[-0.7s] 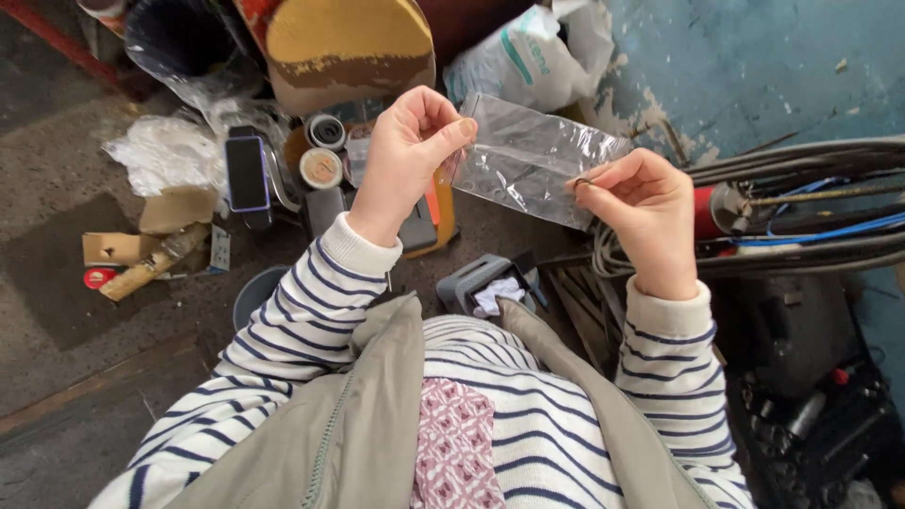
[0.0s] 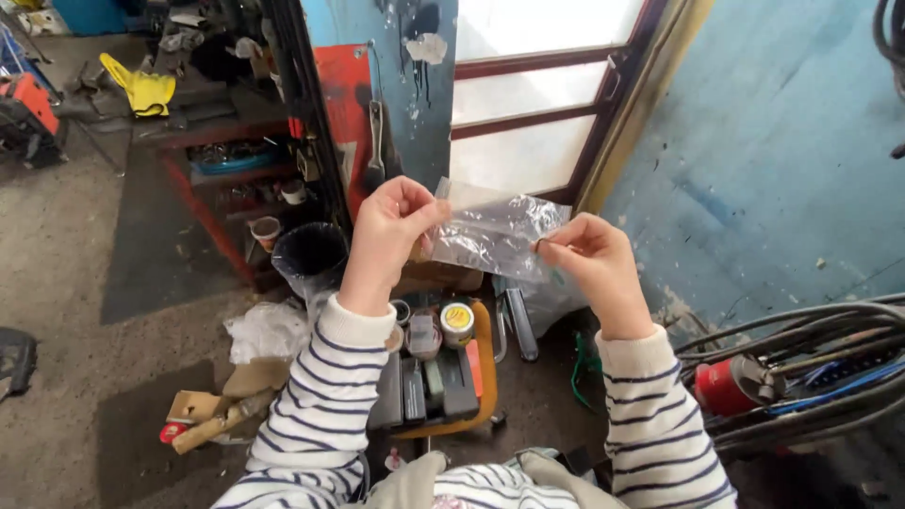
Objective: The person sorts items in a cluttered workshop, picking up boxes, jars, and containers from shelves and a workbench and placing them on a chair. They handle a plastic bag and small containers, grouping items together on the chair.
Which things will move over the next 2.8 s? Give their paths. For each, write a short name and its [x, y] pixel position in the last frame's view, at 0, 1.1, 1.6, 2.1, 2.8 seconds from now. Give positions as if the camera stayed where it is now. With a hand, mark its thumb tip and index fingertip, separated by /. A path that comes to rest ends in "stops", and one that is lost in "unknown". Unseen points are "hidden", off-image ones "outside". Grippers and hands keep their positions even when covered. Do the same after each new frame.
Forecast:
small clear plastic bag: [495, 235] [482, 271] [460, 293] [464, 288] [392, 374]
small dark ring washer: [539, 246] [527, 288] [511, 314] [497, 338] hidden
left hand: [448, 212]/[432, 215] [429, 247]/[422, 256] [421, 285]/[402, 285] [427, 281]/[408, 279] [369, 362]/[358, 360]
right hand: [536, 257]/[546, 252] [526, 291]/[539, 303] [498, 332]/[499, 344] [497, 330]/[501, 341] [495, 391]/[498, 389]

